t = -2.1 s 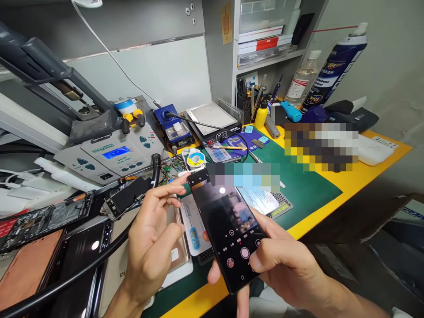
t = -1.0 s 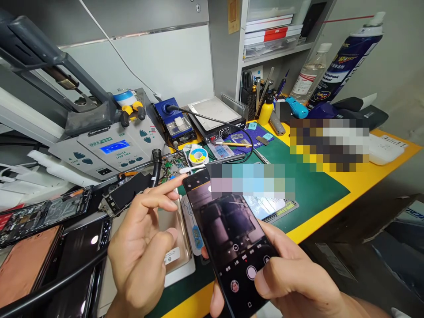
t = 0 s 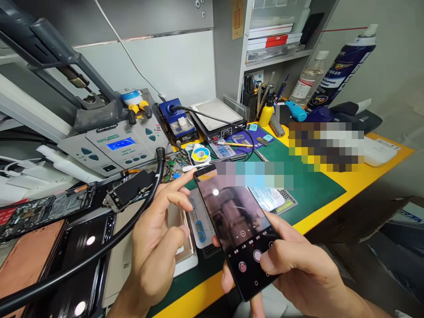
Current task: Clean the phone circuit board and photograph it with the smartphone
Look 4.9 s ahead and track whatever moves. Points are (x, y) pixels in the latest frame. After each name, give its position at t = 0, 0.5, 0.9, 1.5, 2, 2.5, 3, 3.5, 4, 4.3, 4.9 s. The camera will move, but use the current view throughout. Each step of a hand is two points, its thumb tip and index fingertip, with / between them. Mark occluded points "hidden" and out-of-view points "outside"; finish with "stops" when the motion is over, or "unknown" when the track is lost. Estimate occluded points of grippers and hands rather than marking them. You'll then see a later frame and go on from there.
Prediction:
black smartphone: (237, 226) (244, 230) (240, 228) (241, 230) (240, 229) (242, 225) (239, 223) (301, 215) (310, 218) (347, 212) (320, 201)
phone circuit board: hidden hidden hidden hidden hidden hidden hidden (227, 206) (227, 213) (228, 209) (244, 228)
left hand: (181, 226)/(187, 218) (185, 229)/(186, 227) (193, 232)/(193, 211) (215, 262)/(233, 218) (206, 249)/(218, 209) (203, 244)/(215, 207) (215, 257)/(234, 219) (207, 221)/(209, 192) (211, 232)/(215, 193) (228, 221)/(219, 194) (239, 246)/(225, 242)
right hand: (260, 264)/(218, 226) (273, 274)/(220, 220) (271, 273)/(218, 217) (272, 281)/(221, 215) (268, 276)/(223, 224) (269, 268)/(229, 234) (265, 262)/(228, 215) (332, 248)/(289, 210) (361, 232)/(297, 217) (378, 223)/(333, 212) (361, 217)/(323, 208)

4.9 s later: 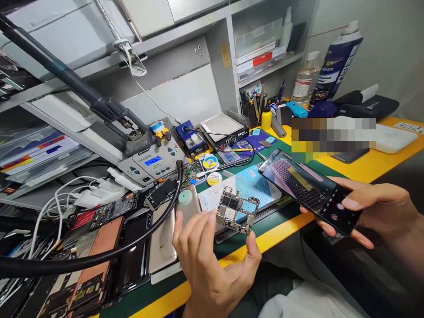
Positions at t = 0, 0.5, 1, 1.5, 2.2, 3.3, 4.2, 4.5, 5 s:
black smartphone: (310, 191) (317, 193) (319, 195) (317, 195) (237, 205) (244, 216) (245, 219) (243, 219) (242, 217)
left hand: (239, 230)/(216, 215) (243, 228)/(221, 212) (244, 231)/(217, 214) (237, 228)/(217, 200) (199, 201)/(197, 179) (209, 214)/(213, 186) (231, 237)/(245, 207) (219, 227)/(225, 193) (218, 229)/(226, 197)
right hand: (347, 201)/(313, 197) (348, 203)/(306, 198) (351, 202)/(304, 198) (344, 203)/(302, 193) (252, 225)/(225, 206) (263, 247)/(232, 212) (263, 254)/(234, 216) (263, 253)/(237, 219) (261, 249)/(237, 218)

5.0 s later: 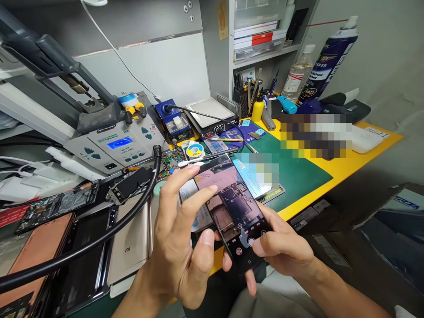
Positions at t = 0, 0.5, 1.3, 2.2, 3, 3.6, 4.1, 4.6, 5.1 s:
left hand: (203, 229)/(215, 190) (205, 232)/(217, 195) (212, 248)/(232, 245) (218, 255)/(245, 230) (210, 256)/(235, 236) (213, 249)/(237, 232) (211, 254)/(237, 235) (218, 254)/(237, 239) (226, 262)/(246, 243)
right hand: (252, 250)/(225, 214) (251, 250)/(221, 207) (259, 253)/(223, 209) (259, 254)/(223, 211) (259, 257)/(217, 207) (259, 255)/(219, 205) (261, 259)/(218, 204) (268, 270)/(220, 205) (266, 268)/(222, 207)

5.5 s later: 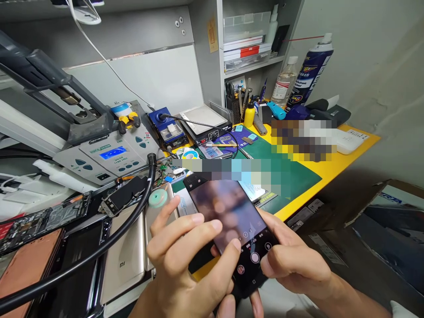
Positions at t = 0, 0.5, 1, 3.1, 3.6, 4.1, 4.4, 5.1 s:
black smartphone: (231, 227) (233, 229) (231, 228) (224, 234) (226, 233) (224, 233) stops
left hand: (219, 273)/(241, 250) (220, 281)/(236, 252) (239, 281)/(231, 253) (205, 285)/(221, 250) (197, 284)/(217, 249) (219, 310)/(243, 257) (237, 305)/(246, 249) (234, 303)/(246, 245)
right hand: (263, 279)/(214, 213) (267, 283)/(215, 217) (266, 284)/(213, 215) (259, 293)/(203, 218) (261, 294)/(205, 220) (262, 298)/(205, 221) (261, 299)/(206, 225) (263, 297)/(205, 220)

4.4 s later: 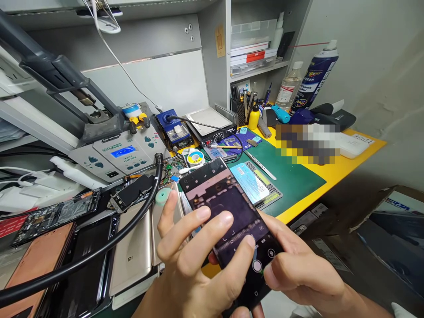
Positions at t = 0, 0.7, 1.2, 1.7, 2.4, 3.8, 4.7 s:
black smartphone: (231, 230) (229, 232) (229, 231) (229, 229) (226, 222) stops
left hand: (245, 295)/(253, 246) (242, 294)/(252, 242) (243, 289)/(254, 241) (247, 283)/(256, 234) (243, 274)/(250, 227) (235, 267)/(246, 220) (233, 251)/(246, 216)
right hand: (267, 292)/(213, 222) (269, 290)/(213, 217) (271, 293)/(212, 216) (267, 282)/(213, 214) (260, 276)/(211, 208) (247, 263)/(206, 214) (255, 260)/(209, 203)

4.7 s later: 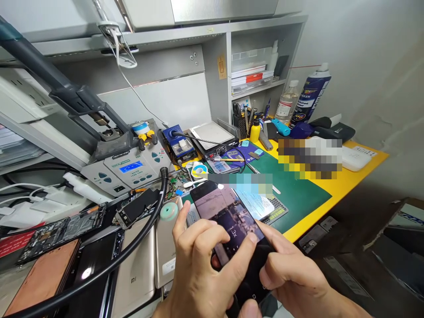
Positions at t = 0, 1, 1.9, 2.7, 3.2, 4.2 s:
black smartphone: (232, 238) (233, 249) (233, 246) (232, 245) (234, 246) (229, 251)
left hand: (241, 273)/(253, 235) outside/(258, 246) outside/(252, 251) outside/(252, 247) outside/(254, 251) outside/(251, 253)
right hand: (263, 284)/(215, 220) (281, 315)/(216, 230) (275, 309)/(218, 231) (275, 306)/(215, 226) (268, 302)/(215, 226) outside/(209, 238)

